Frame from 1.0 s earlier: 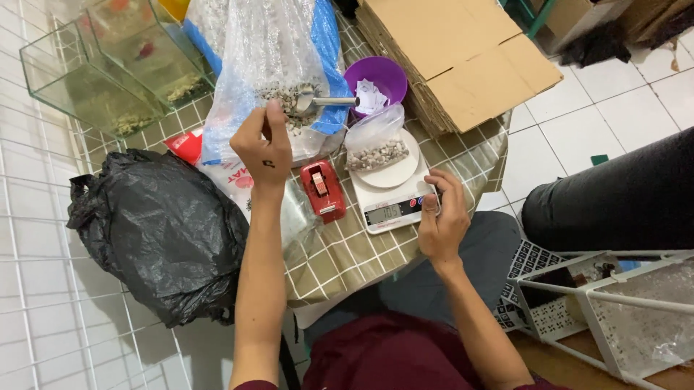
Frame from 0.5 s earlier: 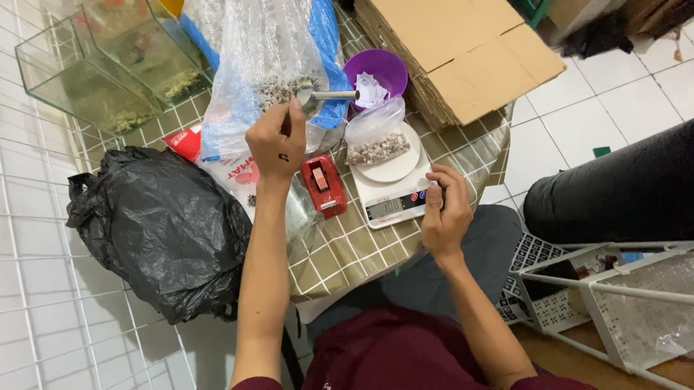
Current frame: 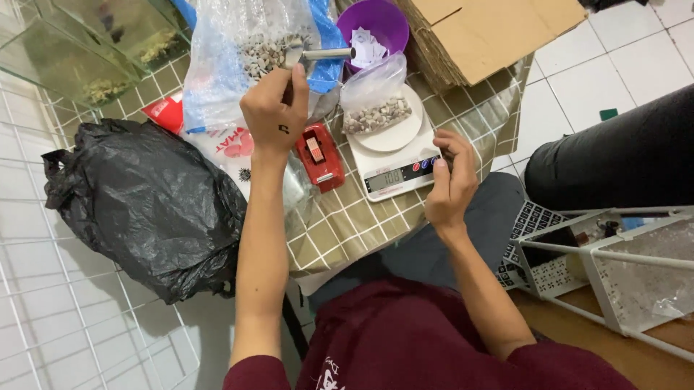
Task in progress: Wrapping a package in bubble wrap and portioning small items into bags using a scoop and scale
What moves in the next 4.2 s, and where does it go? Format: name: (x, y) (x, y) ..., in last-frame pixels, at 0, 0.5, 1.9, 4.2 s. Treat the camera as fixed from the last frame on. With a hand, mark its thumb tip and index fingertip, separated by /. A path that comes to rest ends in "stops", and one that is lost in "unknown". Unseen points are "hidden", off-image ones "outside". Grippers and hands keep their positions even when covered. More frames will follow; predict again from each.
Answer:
metal scoop: (300, 54) (300, 54) (333, 14) hidden
left hand: (299, 69)/(297, 99) (240, 63)/(234, 68) (235, 72)/(246, 57) (317, 115)/(316, 108)
right hand: (441, 161)/(436, 142) (444, 115)/(446, 106) outside/(388, 7) unknown

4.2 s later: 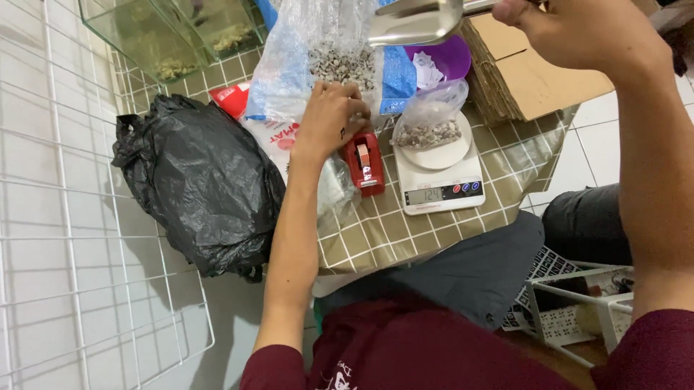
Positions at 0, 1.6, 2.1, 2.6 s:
metal scoop: hidden (489, 72) (475, 81) (461, 90)
left hand: (367, 123)/(367, 116) (425, 141)/(416, 90) (423, 153)/(422, 87) (418, 153)/(425, 86)

